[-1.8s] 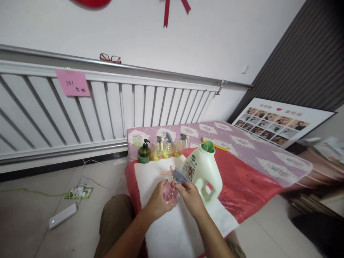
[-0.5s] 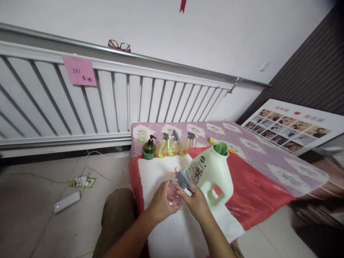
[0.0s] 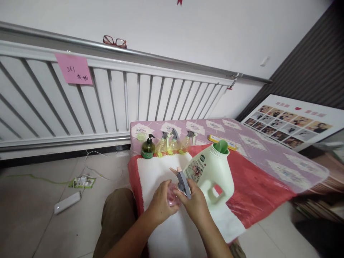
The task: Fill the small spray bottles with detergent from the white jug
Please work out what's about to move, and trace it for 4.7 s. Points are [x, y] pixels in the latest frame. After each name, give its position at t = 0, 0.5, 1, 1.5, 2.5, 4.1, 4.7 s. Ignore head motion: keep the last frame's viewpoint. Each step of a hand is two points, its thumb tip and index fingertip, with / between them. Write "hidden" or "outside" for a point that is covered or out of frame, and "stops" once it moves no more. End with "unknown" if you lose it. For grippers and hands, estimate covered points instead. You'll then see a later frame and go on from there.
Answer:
pink clear spray bottle: [173, 196] [174, 195] [174, 195] [176, 196] [173, 192] hidden [180, 202]
grey and pink spray head: [182, 181] [182, 182] [184, 181] [188, 182] [183, 183] [194, 187] [187, 185]
left hand: [176, 206]/[171, 181] [177, 207]/[171, 180] [178, 208]/[171, 181] [180, 209]/[172, 182] [184, 192]/[181, 184] unknown
right hand: [177, 190]/[179, 187] [176, 190]/[176, 185] [178, 188]/[177, 180] [182, 190]/[179, 181] [180, 195]/[177, 183] [191, 195]/[191, 192] [184, 194]/[186, 193]

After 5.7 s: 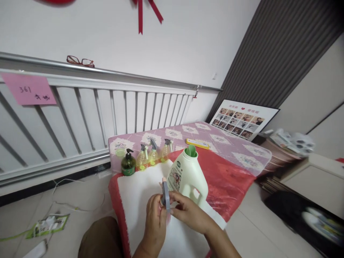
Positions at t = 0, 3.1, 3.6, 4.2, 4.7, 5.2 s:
right hand: [168, 210]/[161, 198] [162, 206]/[161, 195] stops

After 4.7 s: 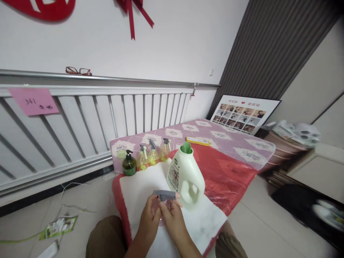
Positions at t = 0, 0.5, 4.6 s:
pink clear spray bottle: [159, 210] [160, 209] [202, 156]
grey and pink spray head: [166, 195] [166, 196] [207, 144]
left hand: [160, 205]/[158, 196] [159, 208]/[158, 195] [161, 221]/[165, 212]
right hand: [160, 201]/[158, 199] [159, 201]/[158, 199] [208, 195]/[209, 189]

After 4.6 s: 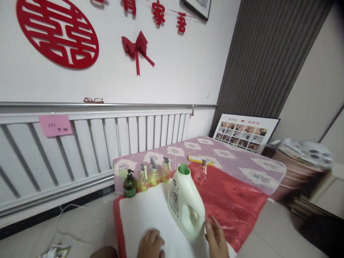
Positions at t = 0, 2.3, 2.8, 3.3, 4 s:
yellow clear spray bottle: [166, 172] [169, 173] [168, 158] [165, 218] [159, 241]
grey and pale green spray head: [167, 161] [171, 162] [167, 145] [168, 196] [165, 227]
left hand: [159, 255]/[164, 243] [171, 165]/[169, 164] [168, 149]/[166, 146] [167, 206]/[166, 200] [165, 253]/[156, 224]

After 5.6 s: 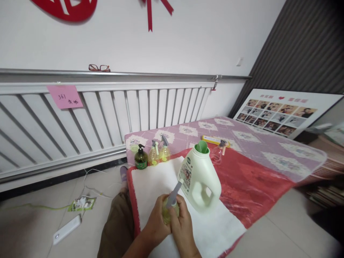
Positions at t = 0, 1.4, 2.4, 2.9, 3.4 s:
grey and pale green spray head: [174, 195] [196, 148] [153, 180] [153, 184] [153, 184]
left hand: [179, 222]/[170, 196] [172, 223]/[165, 196] [174, 224]/[165, 197] [170, 224]/[164, 199] [170, 222]/[163, 197]
right hand: [170, 204]/[169, 196] [192, 157]/[189, 151] [155, 177]/[155, 172] [187, 209]/[183, 208] [206, 191]/[210, 187]

